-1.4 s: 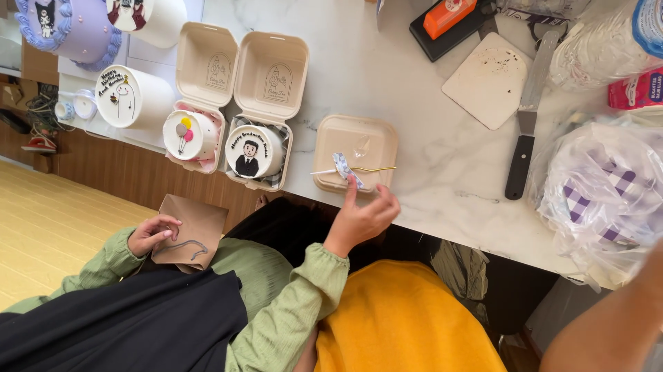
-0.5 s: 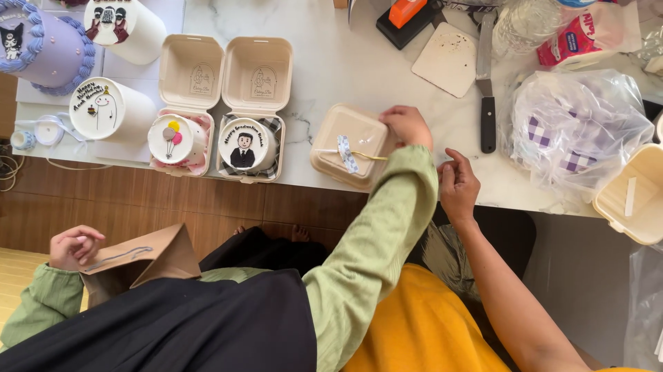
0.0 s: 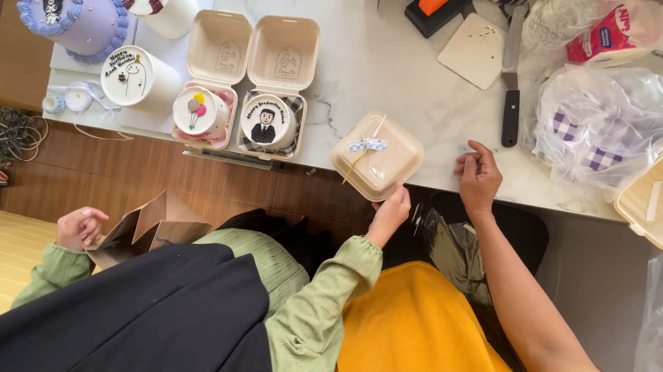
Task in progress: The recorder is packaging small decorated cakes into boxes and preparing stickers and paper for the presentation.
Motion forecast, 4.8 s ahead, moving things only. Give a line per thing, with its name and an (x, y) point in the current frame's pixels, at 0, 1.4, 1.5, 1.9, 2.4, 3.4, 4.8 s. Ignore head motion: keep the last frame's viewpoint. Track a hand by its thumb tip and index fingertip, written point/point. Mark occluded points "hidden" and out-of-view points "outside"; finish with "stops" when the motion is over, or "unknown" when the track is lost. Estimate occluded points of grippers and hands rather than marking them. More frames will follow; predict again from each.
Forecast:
offset spatula with black handle: (511, 79) (533, 71) (532, 75) (517, 123) (547, 178) (559, 211) (632, 178)
crumb-speckled white cake board: (474, 51) (474, 51) (474, 51) (474, 51) (501, 60) outside hidden
left hand: (381, 195)/(389, 189) (338, 276)/(341, 285) (349, 283)/(346, 298) (476, 136)/(455, 109) (514, 95)/(484, 34) outside (633, 135)/(632, 157)
right hand: (470, 156)/(469, 141) (519, 112)/(547, 87) (522, 114)/(546, 90) (512, 163)/(545, 147) (531, 197)/(563, 182) (547, 227)/(579, 223) (619, 201)/(619, 193)

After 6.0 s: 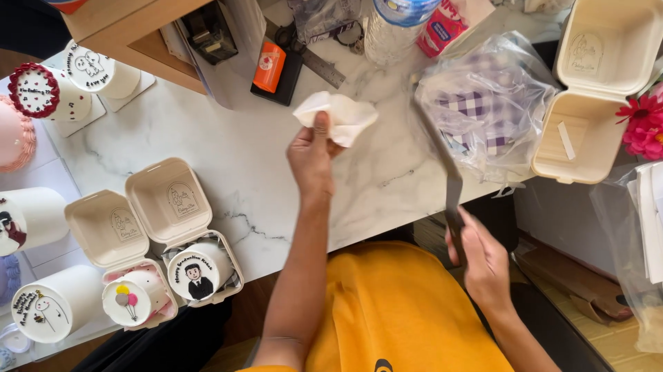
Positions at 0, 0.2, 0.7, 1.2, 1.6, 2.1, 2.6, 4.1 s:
offset spatula with black handle: (451, 174) (397, 129) (367, 144) (366, 165) (384, 192) (415, 220) (465, 205) (339, 86)
white tissue: (337, 116) (373, 127) (355, 143) (352, 143) (348, 127) outside (320, 60) outside
left hand: (319, 114)/(331, 116) (348, 131)/(360, 127) (362, 158)/(358, 152) (348, 145)/(344, 142) (332, 124)/(328, 121) outside (308, 40)/(308, 24) (318, 215)/(321, 205)
right hand: (455, 232)/(447, 210) (402, 189)/(405, 166) (376, 193)/(384, 169) (389, 202)/(395, 179) (411, 231)/(416, 207) (434, 256)/(444, 233) (452, 243)/(473, 226) (349, 123)/(356, 102)

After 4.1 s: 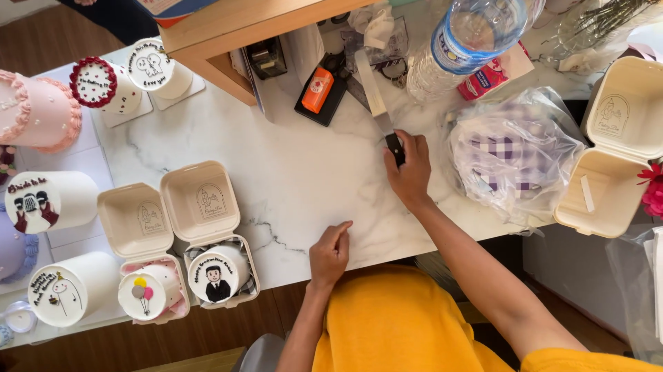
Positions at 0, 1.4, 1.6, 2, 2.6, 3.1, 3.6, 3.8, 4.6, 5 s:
clear plastic bag of gingham papers: (510, 155) (510, 155) (510, 155) (510, 155) (524, 147) (545, 154) (545, 159) (541, 158) (531, 158) (533, 155)
left hand: (345, 233)/(350, 223) (347, 268)/(350, 261) (359, 249)/(362, 242) (384, 226)/(387, 223) (472, 228)/(487, 215) (485, 190)/(473, 187) (471, 189)/(484, 170) (473, 188)/(486, 171) (494, 198)/(490, 199) (503, 188)/(502, 187)
right hand: (387, 150)/(397, 132) (348, 223)/(343, 213) (392, 222)/(388, 213) (572, 218)/(561, 208) (514, 186)/(508, 172) (529, 186)/(537, 185) (500, 199)/(509, 179) (512, 187)/(515, 179) (523, 188)/(513, 183) (515, 192)/(511, 184)

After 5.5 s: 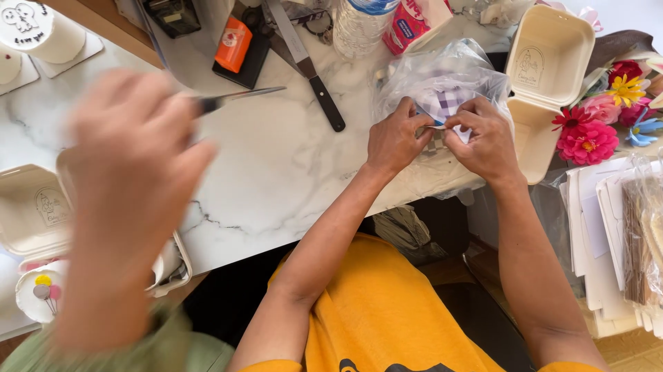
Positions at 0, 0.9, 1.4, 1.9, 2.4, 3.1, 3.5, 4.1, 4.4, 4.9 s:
black and white checkered paper: hidden (414, 137) (295, 176) (324, 195) (305, 188) (271, 187) (252, 154) (288, 157) (279, 159) (281, 147)
clear plastic bag of gingham papers: (443, 98) (433, 110) (452, 101) stops
left hand: (432, 134)/(430, 126) (383, 166)/(386, 146) (280, 223)/(297, 215) (291, 229)/(302, 242) (298, 228)/(287, 202) (268, 198)/(278, 175) (282, 180)/(281, 161) (296, 174)/(269, 149) (284, 176)/(255, 149) (279, 167)/(250, 142)
right hand: (448, 131)/(448, 125) (418, 88)/(416, 86) (320, 148)/(313, 143) (339, 143)/(339, 136) (334, 146)/(341, 126) (307, 177)/(292, 162) (316, 178)/(304, 168) (307, 165)/(295, 140) (299, 142)/(288, 117) (227, 83)/(219, 24)

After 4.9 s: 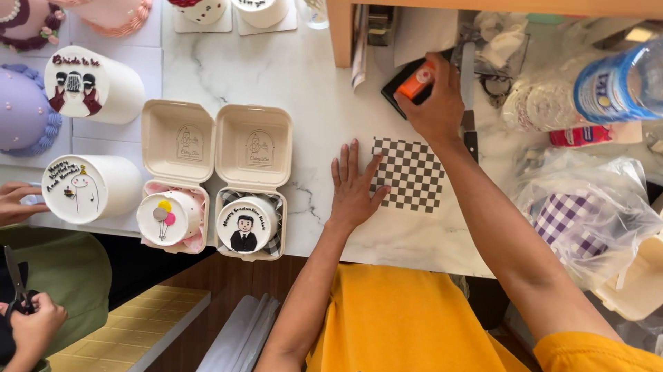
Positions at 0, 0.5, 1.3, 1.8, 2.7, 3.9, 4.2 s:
black and white checkered paper: (408, 175) (404, 179) (389, 167) stops
orange stamp on black ink pad: (415, 84) (385, 113) (390, 116) stops
white "Love you" birthday cake on board: (258, 7) (258, 7) (258, 7) (258, 7) (253, 2) (264, 36) (264, 41)
left hand: (388, 187)/(379, 153) (390, 188)/(377, 155) (256, 49)/(252, 43) (254, 58)/(246, 47) (250, 62)/(247, 50) (250, 81)/(256, 76) (249, 85)/(257, 69)
right hand: (396, 99)/(429, 54) (372, 134)/(391, 88) (312, 85)/(304, 72) (300, 64)/(310, 30) (298, 65)/(312, 41) (305, 75)/(309, 65) (304, 78)/(305, 62)

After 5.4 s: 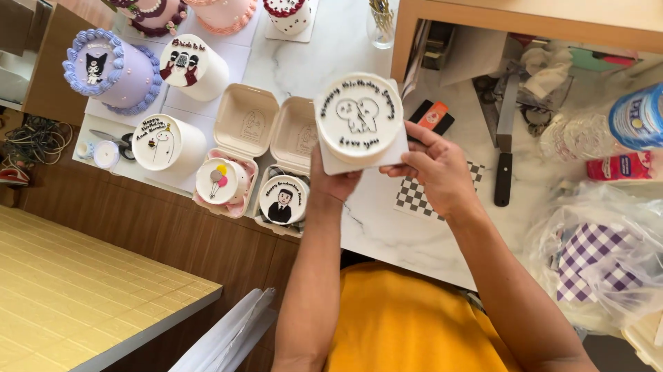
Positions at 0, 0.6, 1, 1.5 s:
offset spatula with black handle: (504, 139) (504, 139) (504, 139) (522, 147)
white "Love you" birthday cake on board: (359, 117) (395, 183) (396, 173) (393, 169)
left hand: (325, 127)/(350, 120) (364, 176)/(392, 164) (366, 161)/(397, 148) (366, 152)/(397, 141)
right hand: (405, 152)/(396, 123) (431, 213)/(433, 182) (519, 161)/(547, 146) (527, 177)/(515, 171)

